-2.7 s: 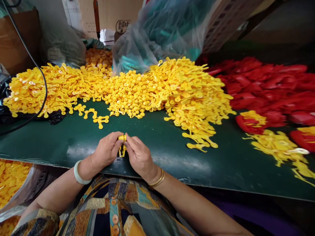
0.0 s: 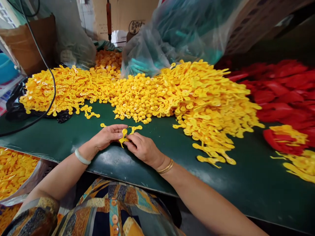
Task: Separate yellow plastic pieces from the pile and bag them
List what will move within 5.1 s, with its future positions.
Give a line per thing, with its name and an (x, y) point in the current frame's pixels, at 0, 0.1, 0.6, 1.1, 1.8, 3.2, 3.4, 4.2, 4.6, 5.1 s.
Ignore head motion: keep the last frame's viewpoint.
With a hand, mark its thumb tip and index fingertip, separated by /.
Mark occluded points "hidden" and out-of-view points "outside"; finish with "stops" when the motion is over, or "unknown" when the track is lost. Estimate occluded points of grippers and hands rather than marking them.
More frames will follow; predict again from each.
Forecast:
yellow plastic link with hub: (123, 137) (122, 138) (116, 132) (113, 130) (99, 116) (113, 124) (113, 123) (113, 123) (119, 130) (124, 137)
yellow plastic link: (135, 128) (135, 128) (127, 136) (130, 136) stops
yellow plastic link: (104, 125) (104, 125) (104, 125) (112, 119) (105, 124) hidden hidden hidden (106, 126) (106, 126)
left hand: (124, 135)/(126, 128) (123, 137)/(127, 132) (121, 128)/(120, 127) (116, 123)/(115, 122) (101, 112)/(101, 112) (115, 124)/(118, 122) (116, 124)/(119, 122) (115, 126)/(120, 126) (120, 132)/(121, 126) (123, 137)/(123, 132)
right hand: (125, 143)/(125, 140) (125, 143)/(125, 141) (126, 127)/(124, 127) (116, 118)/(118, 119) (108, 121)/(109, 120) (117, 123)/(115, 120) (117, 123)/(116, 120) (117, 122)/(116, 123) (136, 128)/(134, 125) (220, 135)/(221, 130)

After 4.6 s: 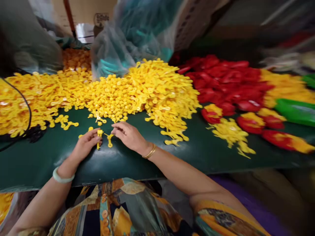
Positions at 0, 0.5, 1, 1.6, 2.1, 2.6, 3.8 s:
yellow plastic link with hub: (99, 138) (103, 143) (102, 142) (103, 143) (113, 148) (112, 147) (107, 148)
yellow plastic leg piece: hidden (173, 145) (173, 145) (143, 147) (121, 147) (115, 145) (115, 146)
left hand: (101, 138)/(102, 130) (104, 142)/(104, 135) (103, 141)/(103, 133) (105, 141)/(104, 133) (117, 147)/(115, 138) (116, 147)/(113, 139) (106, 142)/(109, 139)
right hand: (114, 131)/(113, 128) (177, 121)/(178, 116) (160, 130)/(155, 127) (149, 151)/(152, 154) (125, 152)/(127, 153) (116, 150)/(116, 152) (112, 144)/(109, 137)

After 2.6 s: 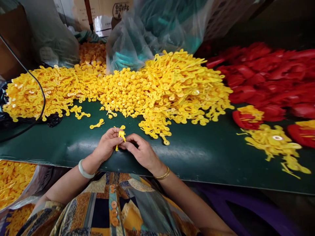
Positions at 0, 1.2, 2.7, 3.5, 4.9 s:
yellow plastic link with hub: (120, 138) (115, 139) (117, 141) (118, 142) (117, 145)
left hand: (124, 139)/(122, 131) (114, 133)/(117, 131) (115, 134)/(120, 133) (118, 138)/(119, 136) (116, 137)/(120, 138)
right hand: (124, 142)/(124, 144) (120, 136)/(118, 130) (123, 137)/(119, 132) (122, 139)/(120, 134) (124, 141)/(120, 136)

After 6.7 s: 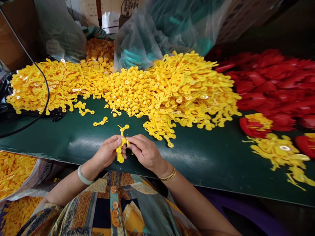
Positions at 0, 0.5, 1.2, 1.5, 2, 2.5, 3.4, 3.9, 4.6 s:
yellow plastic leg piece: (129, 145) (131, 148) (128, 148) (126, 148) (122, 152) hidden hidden hidden hidden
left hand: (122, 139)/(125, 141) (124, 141)/(126, 140) (123, 142)/(125, 140) (122, 140)/(124, 138) (121, 144)/(120, 143) (51, 190)/(49, 186) (116, 132)/(116, 129) (127, 128)/(123, 129) (130, 133)/(124, 133)
right hand: (130, 145)/(124, 138) (129, 143)/(125, 140) (127, 142)/(123, 137) (126, 140)/(121, 136) (127, 139)/(122, 136) (123, 132)/(124, 131) (121, 135)/(122, 133) (132, 132)/(128, 134) (132, 130)/(129, 134)

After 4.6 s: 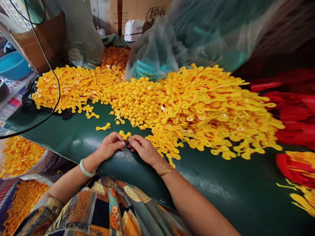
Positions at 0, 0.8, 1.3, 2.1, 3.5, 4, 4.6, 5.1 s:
yellow plastic link: (125, 136) (129, 138) (121, 140) (122, 141) (106, 136) (107, 136) (108, 136) (109, 138)
yellow plastic link: (103, 127) (103, 127) (103, 127) (98, 123) (95, 122) stops
left hand: (126, 142)/(122, 141) (127, 149)/(125, 145) (119, 146)/(116, 145) (97, 126)/(96, 126) (107, 131)/(110, 127) (108, 132)/(112, 128) (110, 134)/(113, 129) (110, 136)/(115, 132)
right hand: (130, 140)/(127, 143) (127, 139)/(126, 134) (122, 140)/(120, 136) (122, 137)/(119, 135) (116, 127)/(116, 126) (112, 132)/(109, 129) stops

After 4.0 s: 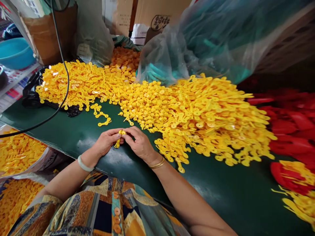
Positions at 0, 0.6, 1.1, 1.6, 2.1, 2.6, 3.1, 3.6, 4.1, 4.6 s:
yellow plastic link: (120, 138) (121, 138) (122, 141) (125, 149) (129, 150) (129, 149) (128, 148) (123, 145) stops
yellow plastic leg piece: hidden hidden hidden (164, 152) (134, 147) (139, 141) (136, 141) (136, 143) (131, 145) (129, 147)
left hand: (122, 135)/(124, 130) (122, 137)/(125, 131) (123, 139)/(127, 135) (129, 148)/(130, 142) (128, 151)/(132, 146) (129, 151)/(133, 145) (128, 148)/(130, 144) (124, 139)/(126, 137) stops
right hand: (125, 135)/(121, 132) (125, 136)/(121, 133) (124, 136)/(121, 134) (165, 157)/(164, 155) (139, 151)/(134, 147) (136, 141)/(139, 129) (137, 140)/(133, 138) (137, 141)/(134, 137) (131, 144)/(128, 135) (130, 145)/(126, 136)

